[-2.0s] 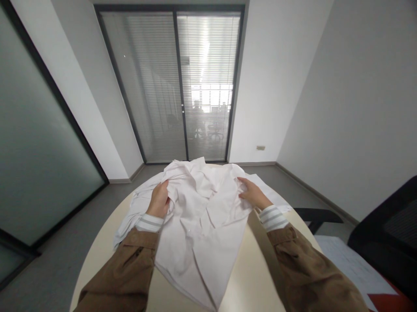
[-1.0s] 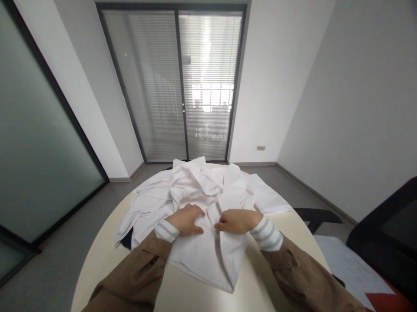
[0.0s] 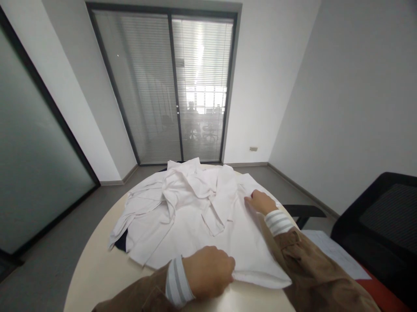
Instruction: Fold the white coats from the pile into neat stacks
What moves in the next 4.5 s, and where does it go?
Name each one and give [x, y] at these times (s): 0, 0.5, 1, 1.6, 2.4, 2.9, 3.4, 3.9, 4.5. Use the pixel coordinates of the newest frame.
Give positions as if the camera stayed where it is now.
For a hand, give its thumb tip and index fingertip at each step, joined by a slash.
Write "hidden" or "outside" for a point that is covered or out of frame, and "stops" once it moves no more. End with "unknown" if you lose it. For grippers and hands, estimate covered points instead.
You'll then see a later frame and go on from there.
white coat: [208, 227] [209, 238] [211, 240] [207, 242] [209, 239] [211, 242] [212, 240] stops
left hand: [233, 283]/[227, 277] outside [216, 272]/[220, 256] [165, 242]/[164, 234] [164, 224]/[167, 205] [148, 231]/[154, 206] [169, 189]/[167, 191] [191, 214]/[197, 212] [205, 229]/[201, 233]
right hand: [246, 197]/[252, 199] [248, 191]/[247, 189] [254, 193]/[246, 183] [254, 193]/[251, 186] [190, 302]/[187, 289] outside outside [212, 199]/[209, 198] [203, 197]/[207, 186]

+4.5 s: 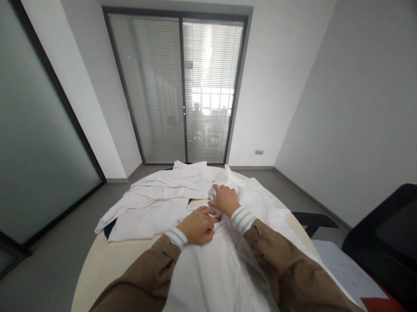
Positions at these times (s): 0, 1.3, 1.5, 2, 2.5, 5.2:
white coat: [220, 244] [218, 245] [218, 244] [218, 241] [216, 241] [216, 237]
left hand: [212, 233]/[209, 237] [209, 199]/[213, 191] [211, 204]/[219, 200] [210, 195]/[207, 179] [190, 201]/[191, 196] [187, 189]/[189, 189]
right hand: [210, 200]/[215, 189] [220, 191]/[219, 182] [222, 191]/[212, 174] [223, 173]/[221, 165] [215, 181]/[219, 164] [235, 190]/[235, 191]

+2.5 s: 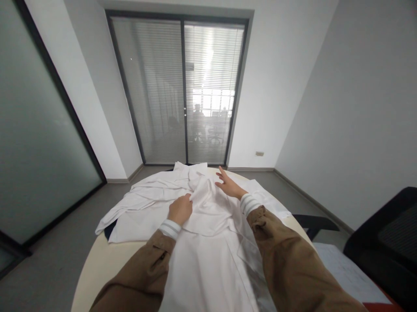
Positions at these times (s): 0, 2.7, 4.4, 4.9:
left hand: [191, 203]/[191, 198] [187, 191]/[190, 191] unknown
right hand: [216, 183]/[219, 166] [235, 192]/[235, 192] [249, 187]/[251, 186] [256, 189]/[259, 189]

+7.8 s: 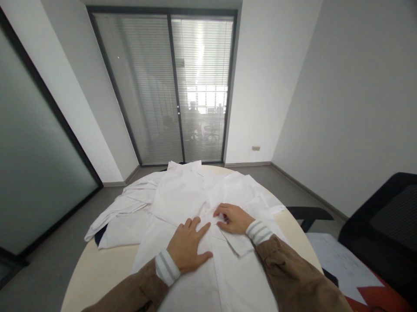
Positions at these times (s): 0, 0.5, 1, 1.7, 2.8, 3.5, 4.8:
left hand: [208, 252]/[210, 226] [197, 225]/[198, 228] unknown
right hand: [220, 224]/[215, 218] [220, 225]/[214, 218] [226, 225]/[222, 224] [225, 205]/[229, 218] [250, 217]/[252, 218] [238, 210]/[237, 205] [192, 239]/[189, 219]

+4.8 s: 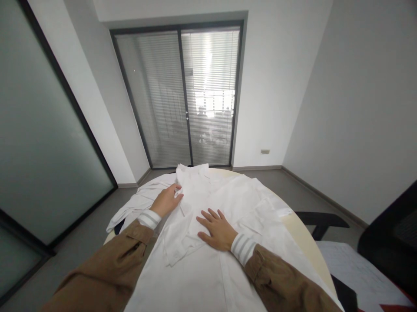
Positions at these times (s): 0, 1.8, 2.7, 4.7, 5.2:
white coat: [216, 244] [208, 235] [216, 241] [211, 228] [213, 226]
left hand: [181, 194]/[180, 189] [190, 193]/[189, 183] [194, 228]/[195, 227] [224, 281]/[222, 269] [205, 229]/[208, 228]
right hand: [199, 235]/[197, 218] [192, 182]/[189, 179] [199, 187]/[203, 185] [195, 183]/[198, 176] [194, 181]/[199, 175]

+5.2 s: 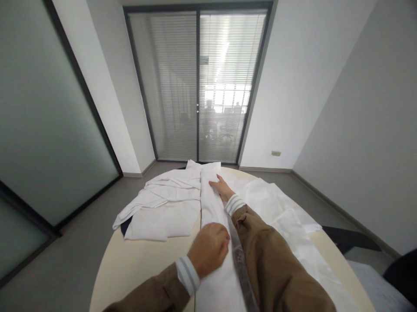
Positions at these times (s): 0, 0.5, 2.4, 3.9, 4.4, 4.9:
white coat: [231, 237] [228, 236] [246, 257] [243, 263] stops
left hand: [226, 243]/[228, 242] [207, 215]/[199, 203] [226, 250]/[231, 234] [224, 258]/[234, 243] stops
right hand: [209, 182]/[214, 175] [210, 174]/[214, 166] [276, 199]/[280, 202] unknown

